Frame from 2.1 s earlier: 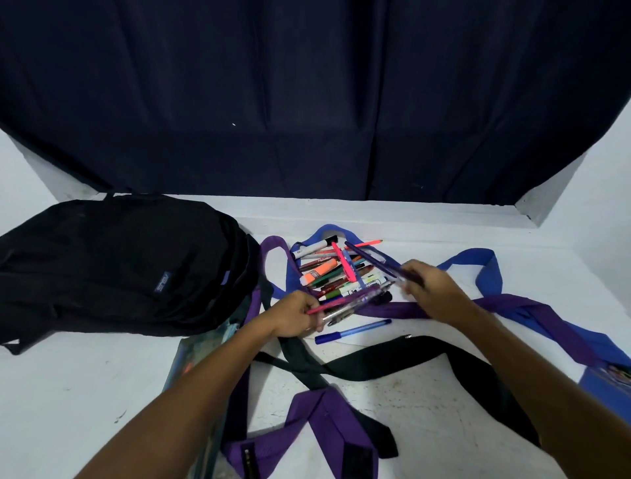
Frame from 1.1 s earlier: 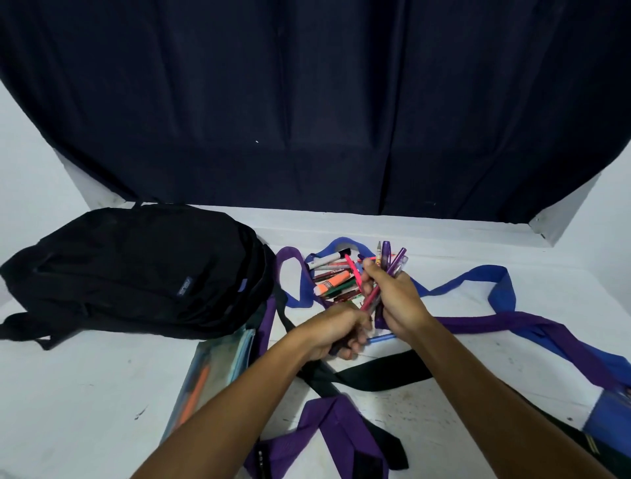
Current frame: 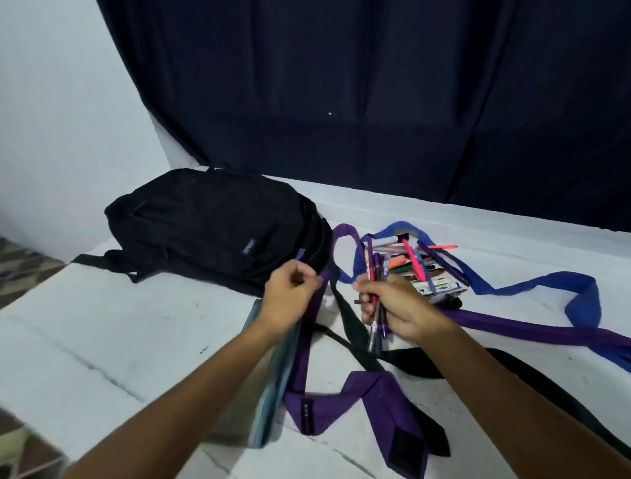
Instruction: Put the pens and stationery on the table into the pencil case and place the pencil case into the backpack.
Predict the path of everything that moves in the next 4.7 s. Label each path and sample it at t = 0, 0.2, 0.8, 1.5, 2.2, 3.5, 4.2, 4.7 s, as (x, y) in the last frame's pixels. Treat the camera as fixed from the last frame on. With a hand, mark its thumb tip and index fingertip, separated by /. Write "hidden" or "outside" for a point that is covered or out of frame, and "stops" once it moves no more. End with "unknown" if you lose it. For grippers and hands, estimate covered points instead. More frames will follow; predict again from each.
translucent pencil case with light blue zipper: (258, 385) (258, 385) (247, 377) (254, 375) (252, 370) (273, 320) stops
bunch of pink, purple and clear pens: (376, 296) (346, 322) (311, 370) (293, 351) (259, 348) hidden hidden hidden
bunch of blue, grey and green-white pens: hidden hidden hidden hidden hidden (412, 313) (421, 300) (426, 258)
left hand: (317, 278)/(315, 280) (293, 334)/(272, 320) (235, 338)/(266, 329) (253, 359)/(275, 316) (241, 357)/(272, 308) (380, 297)/(378, 294) (394, 284)/(387, 284) (386, 228)/(392, 235)
right hand: (353, 286)/(355, 282) (336, 318)/(327, 307) (298, 368)/(283, 356) (280, 350)/(277, 344) (264, 299)/(250, 325) (426, 323)/(408, 307) (436, 332)/(433, 316) (476, 257)/(469, 255)

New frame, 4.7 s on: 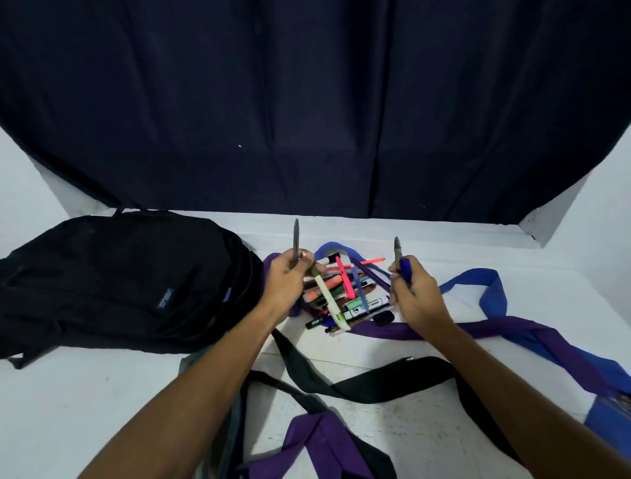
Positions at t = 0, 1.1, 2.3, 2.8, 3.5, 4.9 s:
translucent pencil case with light blue zipper: (219, 430) (219, 430) (219, 430) outside outside (200, 413)
bunch of blue, grey and green-white pens: (350, 281) (351, 300) (325, 315) (255, 396) (193, 409) hidden
left hand: (308, 257)/(314, 263) (327, 262)/(357, 304) (262, 319)/(264, 320) (182, 431)/(204, 392) (157, 427)/(187, 372) (329, 316)/(330, 313)
right hand: (394, 273)/(387, 272) (339, 273)/(329, 278) (308, 308)/(302, 299) (240, 399)/(227, 384) (188, 398)/(175, 402) (368, 346)/(353, 337)

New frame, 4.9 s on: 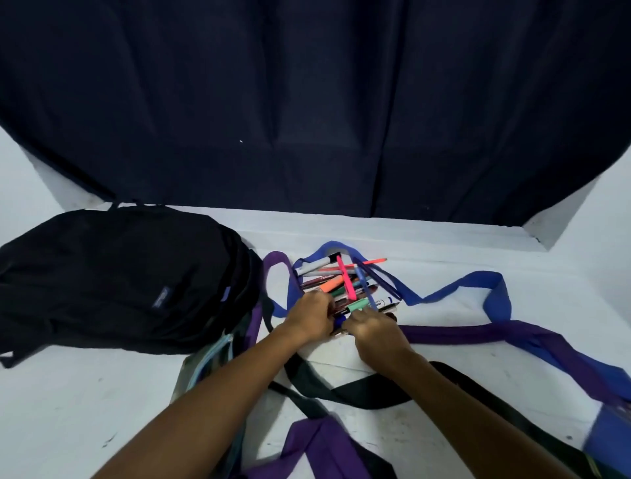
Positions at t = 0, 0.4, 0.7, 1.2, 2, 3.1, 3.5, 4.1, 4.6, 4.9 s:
translucent pencil case with light blue zipper: (202, 370) (202, 370) (202, 370) (202, 370) (202, 370) (202, 370) (202, 370) (201, 438) (205, 423) (210, 420)
bunch of pens with white-blue marker and mint cap: (357, 309) (357, 314) (349, 292) (357, 302) (351, 275) (364, 271) (326, 279) (239, 443) (177, 423) (186, 412)
left hand: (330, 317)/(331, 315) (315, 318)/(320, 318) (321, 300)/(324, 297) (350, 320)/(341, 307) (324, 295)/(332, 288) (307, 268)/(344, 274) (285, 277)/(320, 279) (187, 426)/(202, 370) (151, 442)/(182, 367) (167, 438)/(192, 367)
right hand: (369, 349)/(354, 339) (355, 343)/(346, 340) (401, 272)/(398, 266) (364, 321)/(366, 323) (396, 274)/(398, 272) (357, 253)/(356, 242) (312, 263)/(310, 254) (223, 429)/(210, 430) (182, 400)/(162, 403) (206, 408)/(187, 406)

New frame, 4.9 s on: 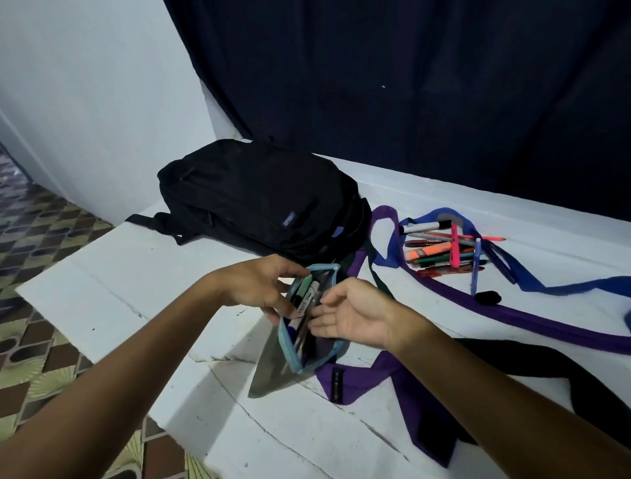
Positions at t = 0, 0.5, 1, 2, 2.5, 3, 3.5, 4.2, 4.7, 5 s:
bunch of pens with white-blue marker and mint cap: (305, 306) (328, 301) (328, 301) (328, 301) (328, 301) (328, 301) (328, 301) (328, 301) (328, 301) (311, 317)
bunch of neon pink, red, purple and light blue pens: (464, 255) (464, 255) (468, 253) (473, 265) (481, 265) (458, 237) (487, 240) (484, 233) (409, 279) (358, 330)
left hand: (291, 318)/(310, 277) (371, 274)/(369, 264) (456, 243)/(442, 249) (455, 266)/(443, 263) (439, 273)/(439, 262) (439, 244)/(453, 243) (470, 252)/(487, 246) (476, 258)/(459, 227) (349, 265)/(350, 249) (302, 312)/(322, 279)
right hand: (321, 308)/(303, 304) (444, 280)/(429, 279) (487, 262)/(481, 268) (486, 304)/(481, 289) (515, 253)/(504, 254) (483, 262)/(496, 259) (498, 237)/(486, 235) (459, 226)/(451, 229) (392, 270)/(388, 264) (340, 324)/(328, 320)

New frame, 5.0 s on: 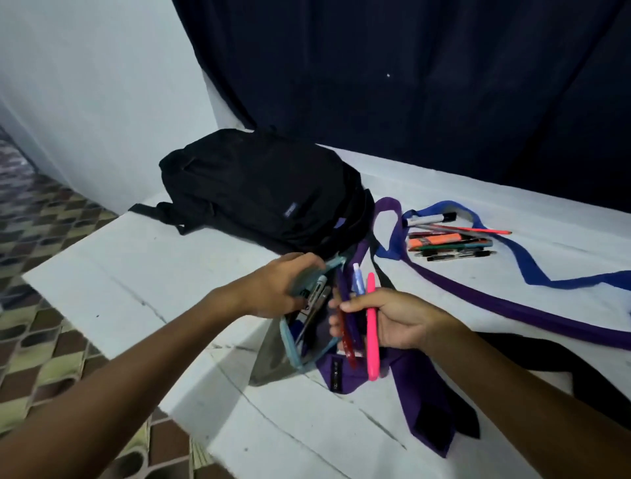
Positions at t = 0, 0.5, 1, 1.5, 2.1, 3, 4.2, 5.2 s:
translucent pencil case with light blue zipper: (296, 326) (294, 326) (299, 320) (301, 318) (302, 320) (309, 332) stops
bunch of neon pink, red, purple and light blue pens: (359, 321) (322, 310) (313, 303) (316, 299) (313, 310) (321, 311) stops
bunch of teal, orange and black pens: (456, 250) (456, 250) (456, 250) (456, 250) (456, 250) (456, 250) (455, 240) (501, 228)
left hand: (303, 302)/(324, 270) (287, 307)/(318, 262) (288, 307)/(324, 261) (284, 304)/(314, 257) (287, 308)/(317, 259) (402, 253)/(409, 249) (451, 236)/(442, 242) (466, 225)/(472, 224)
right hand: (341, 314)/(329, 310) (319, 294)/(307, 283) (304, 298)/(308, 293) (316, 292)/(314, 298) (306, 299)/(307, 306) (480, 260)/(474, 263) (460, 257)/(458, 250) (554, 231)/(543, 230)

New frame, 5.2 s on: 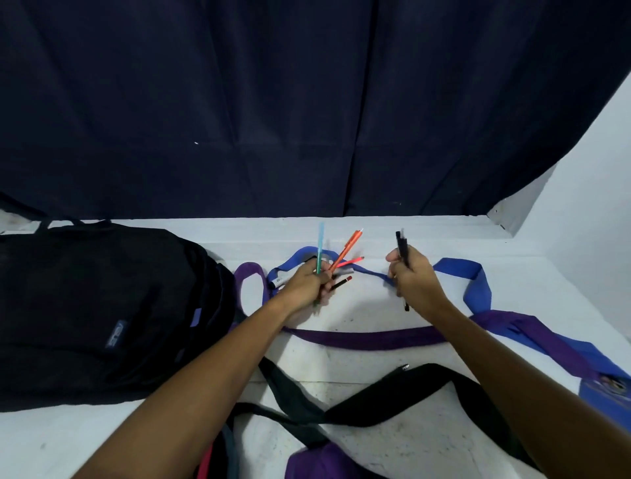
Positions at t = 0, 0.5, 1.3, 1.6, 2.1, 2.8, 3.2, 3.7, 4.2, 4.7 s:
translucent pencil case with light blue zipper: (215, 457) (215, 457) (215, 457) (215, 457) (171, 470) outside outside outside outside outside
bunch of teal, orange and black pens: (355, 269) (385, 280) (369, 272) (329, 339) outside outside outside outside (159, 464) (177, 447)
slim dark grey pen: (392, 374) (392, 374) hidden hidden hidden hidden hidden hidden hidden (381, 384)
left hand: (327, 274)/(332, 272) (367, 296)/(375, 301) (314, 272)/(349, 280) (238, 326)/(242, 318) outside/(165, 448) outside/(141, 426) outside/(143, 418) outside/(150, 424) (296, 376)/(295, 355) (356, 383)/(350, 399)
right hand: (393, 259)/(386, 260) (374, 261)/(374, 278) (356, 262)/(351, 252) (306, 339)/(292, 330) outside (151, 469)/(162, 460) (150, 473)/(155, 467) (148, 462)/(140, 459) (355, 332)/(342, 340) (395, 336)/(402, 360)

